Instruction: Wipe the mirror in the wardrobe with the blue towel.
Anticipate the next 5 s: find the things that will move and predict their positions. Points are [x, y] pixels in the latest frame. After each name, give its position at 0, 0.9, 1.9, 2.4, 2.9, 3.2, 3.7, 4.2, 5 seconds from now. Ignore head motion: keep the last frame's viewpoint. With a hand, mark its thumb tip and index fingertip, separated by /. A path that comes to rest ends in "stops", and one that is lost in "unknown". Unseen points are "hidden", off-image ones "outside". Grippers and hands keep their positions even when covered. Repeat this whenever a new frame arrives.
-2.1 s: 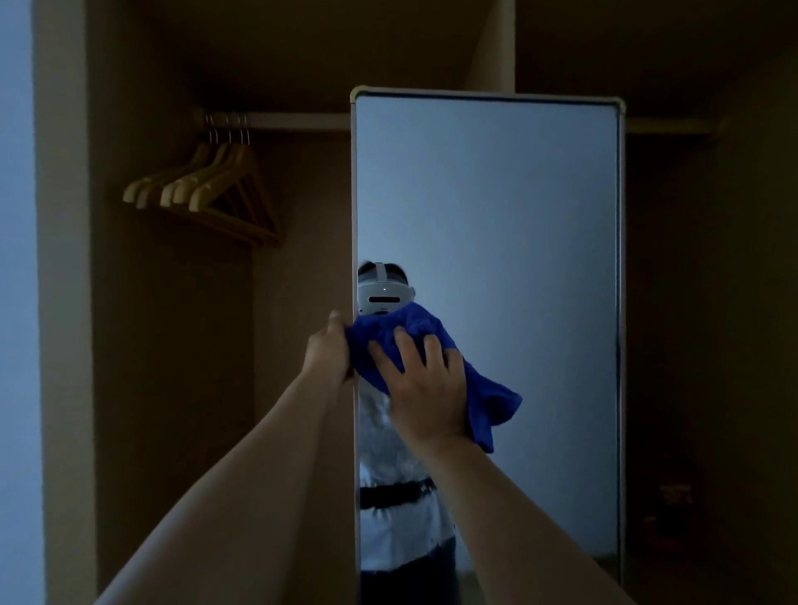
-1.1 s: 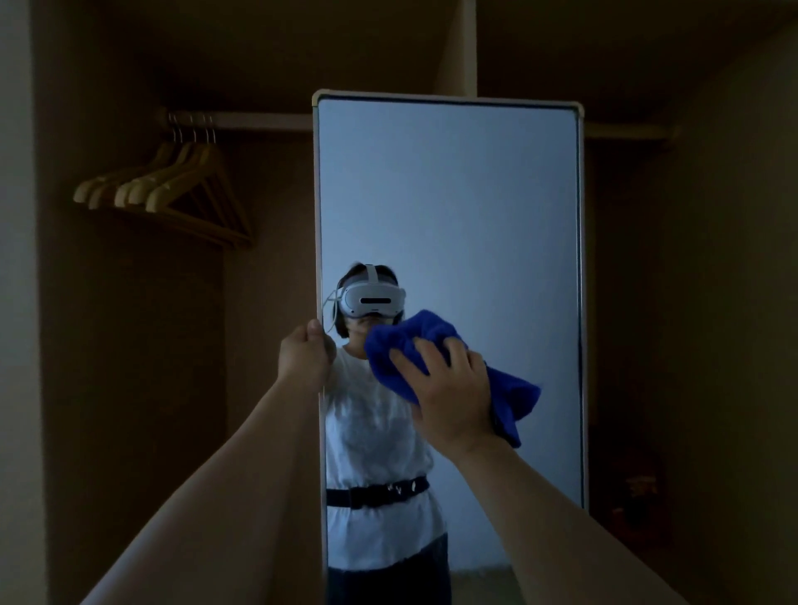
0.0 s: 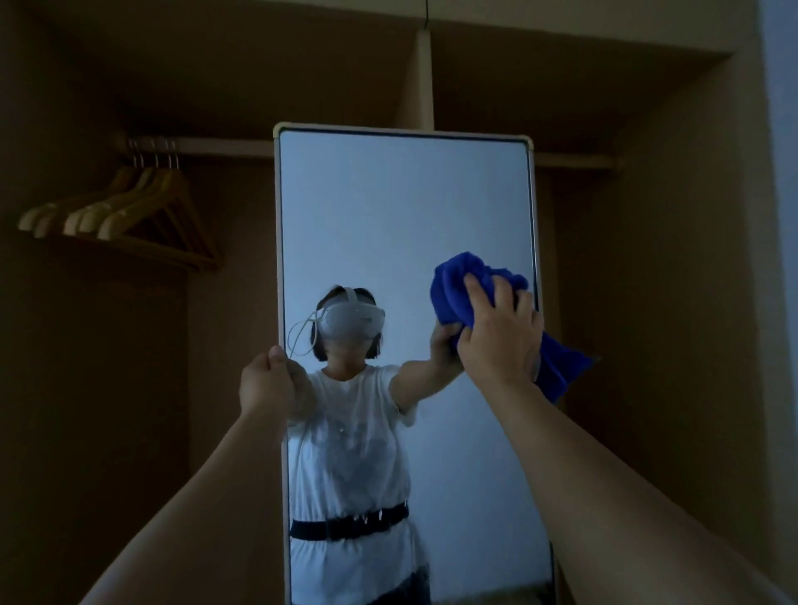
blue towel: [496, 314] [522, 349] [424, 439] [372, 477] [360, 432] [355, 465] [376, 491] [397, 471] [471, 488]
left hand: [271, 344]/[291, 360] [268, 345]/[292, 364] [275, 378]/[290, 410] [278, 378]/[294, 413] [277, 377]/[294, 417] [278, 378]/[297, 409] stops
right hand: [466, 322]/[472, 275] [497, 346]/[518, 299] [388, 473]/[402, 411] [345, 529]/[334, 469] [331, 470]/[325, 411] [326, 492]/[311, 457] [354, 538]/[330, 505] [380, 514]/[355, 471] [449, 532]/[435, 473]

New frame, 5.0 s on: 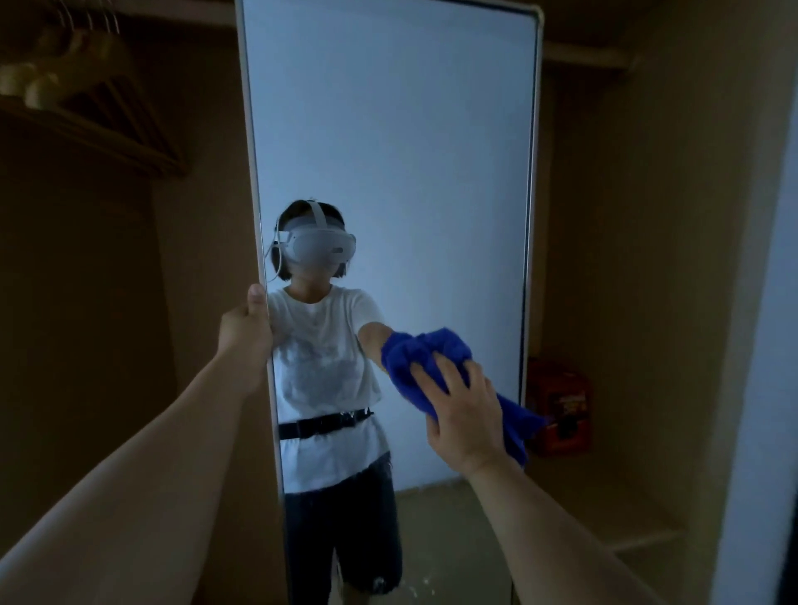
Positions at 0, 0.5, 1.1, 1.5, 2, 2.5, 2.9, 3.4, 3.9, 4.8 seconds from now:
blue towel: [453, 387] [501, 323] [489, 387] [430, 413] [397, 412] [362, 474] [337, 415] [347, 486] [387, 433] [380, 470]
left hand: [254, 281]/[275, 313] [251, 285]/[265, 306] [251, 284]/[263, 304] [256, 300]/[278, 328] [260, 338]/[278, 379] [262, 341]/[271, 372] [262, 340]/[281, 379] [264, 342]/[274, 375] [267, 399]/[275, 420] [269, 434]/[290, 446]
right hand: [431, 424]/[419, 374] [481, 334]/[483, 283] [459, 408]/[483, 357] [392, 444]/[405, 388] [368, 448]/[371, 385] [341, 517]/[323, 466] [311, 460]/[300, 403] [335, 529]/[306, 495] [378, 459]/[347, 419] [368, 503]/[349, 456]

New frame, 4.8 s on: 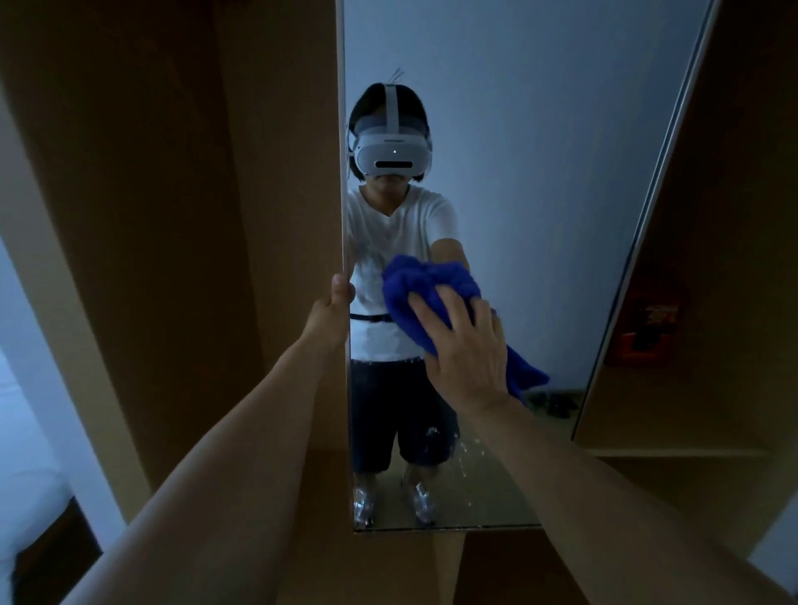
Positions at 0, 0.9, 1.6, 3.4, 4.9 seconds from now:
blue towel: [450, 318] [444, 390] [492, 390] [526, 386] [410, 453]
left hand: [337, 268]/[356, 292] [335, 272]/[351, 304] [336, 272]/[353, 309] [332, 297]/[340, 333] [341, 391]/[355, 404]
right hand: [434, 349]/[419, 299] [426, 422]/[400, 386] [473, 422]/[445, 391] [496, 412]/[508, 360] [378, 465]/[373, 441]

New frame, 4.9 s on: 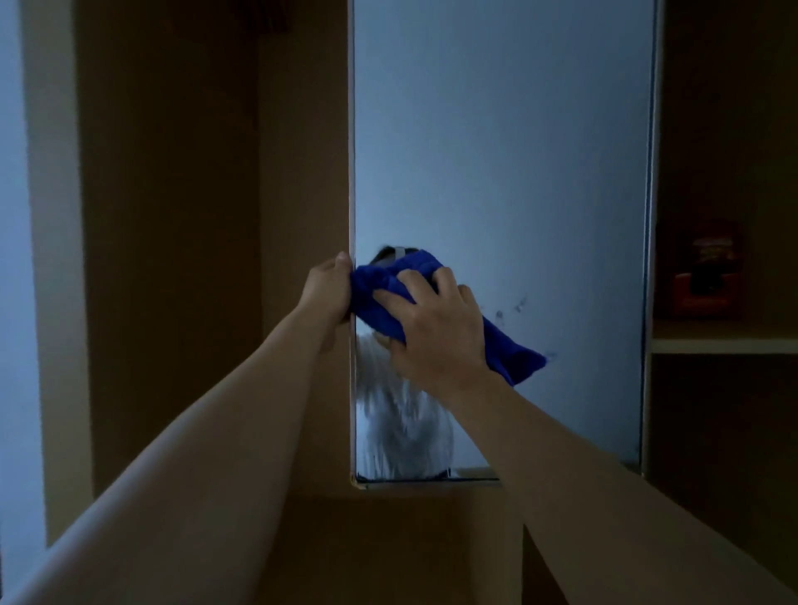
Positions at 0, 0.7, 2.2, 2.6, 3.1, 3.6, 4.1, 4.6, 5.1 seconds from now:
blue towel: [430, 312] [542, 252] [619, 350] [565, 374] [485, 422] [434, 487] [424, 433] [425, 499] [432, 479]
left hand: [344, 255]/[360, 273] [344, 269]/[363, 306] [338, 268]/[358, 308] [339, 267]/[358, 304] [345, 293]/[363, 329] [344, 295]/[361, 323] stops
right hand: [388, 333]/[382, 294] [519, 251]/[507, 195] [591, 339]/[609, 286] [528, 376]/[538, 327] [455, 437]/[449, 390] [399, 517]/[377, 470] [391, 456]/[377, 410] [383, 543]/[369, 499] [380, 514]/[367, 486]

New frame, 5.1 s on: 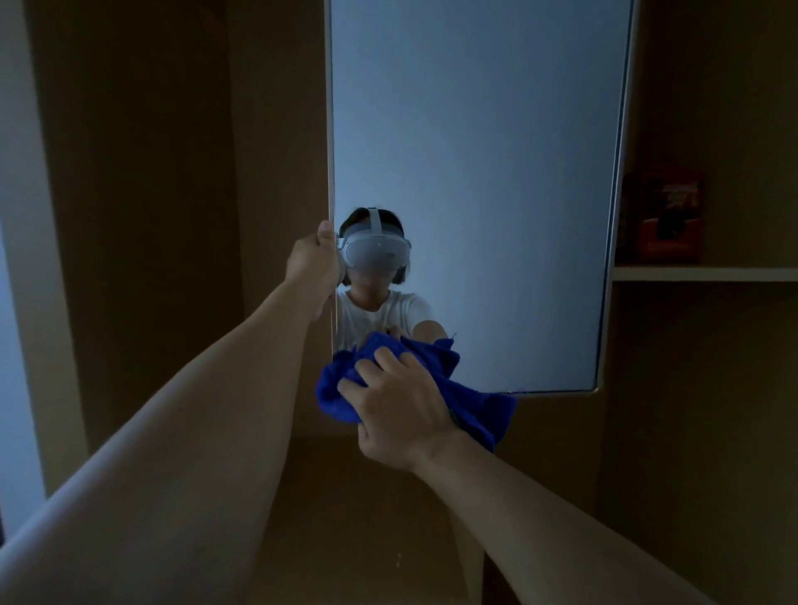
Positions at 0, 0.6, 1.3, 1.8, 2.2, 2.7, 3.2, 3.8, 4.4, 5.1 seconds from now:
blue towel: [409, 389] [456, 410] [438, 416] [524, 425] [569, 444] [607, 456] [556, 462] [519, 467] [487, 493] [569, 481]
left hand: [322, 218]/[339, 247] [320, 217]/[341, 249] [324, 249]/[343, 282] [324, 249]/[344, 284] [322, 248]/[343, 285] [321, 246]/[342, 285] [323, 247]/[343, 283] [323, 247]/[341, 281] [323, 248]/[340, 278] [323, 249]/[337, 274]
right hand: [361, 417]/[349, 397] [407, 430]/[390, 390] [394, 433]/[376, 392] [478, 446]/[471, 400] [511, 429]/[513, 392] [588, 401]/[608, 370] [543, 415]/[553, 395] [489, 417]/[488, 399] [439, 471]/[408, 459] [539, 423]/[554, 380]

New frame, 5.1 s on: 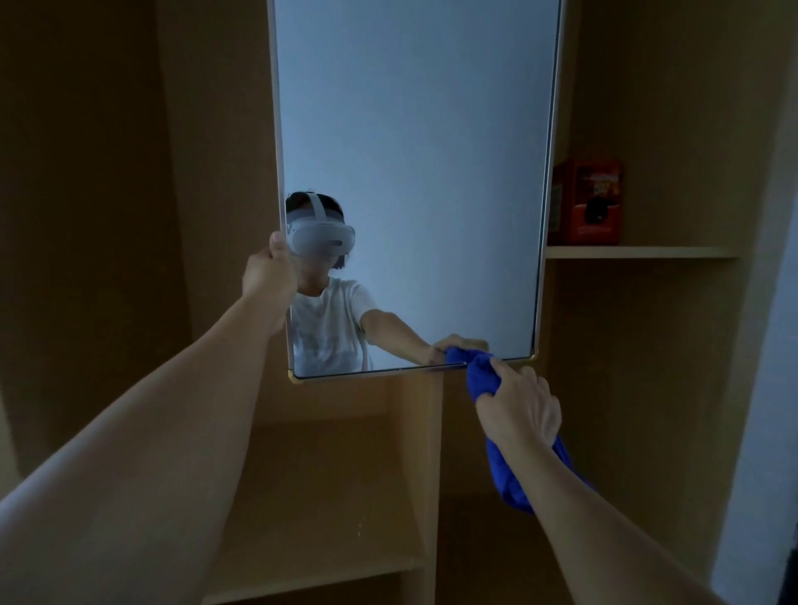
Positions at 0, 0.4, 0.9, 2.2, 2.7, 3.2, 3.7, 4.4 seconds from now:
blue towel: [510, 437] [459, 434] [432, 448] [473, 293] [435, 179] [455, 124] [418, 90] [426, 74]
left hand: [274, 228]/[289, 255] [274, 228]/[289, 257] [274, 237]/[296, 260] [392, 215]/[393, 247] [368, 129]/[395, 113] [350, 115]/[368, 150] [330, 131]/[367, 112] [343, 13]/[419, 134]
right hand: [484, 388]/[497, 350] [434, 379]/[432, 351] [393, 415]/[360, 386] [447, 258]/[412, 255] [451, 145]/[442, 182] [423, 60]/[421, 51] [405, 12]/[415, 4] outside/[407, 27]

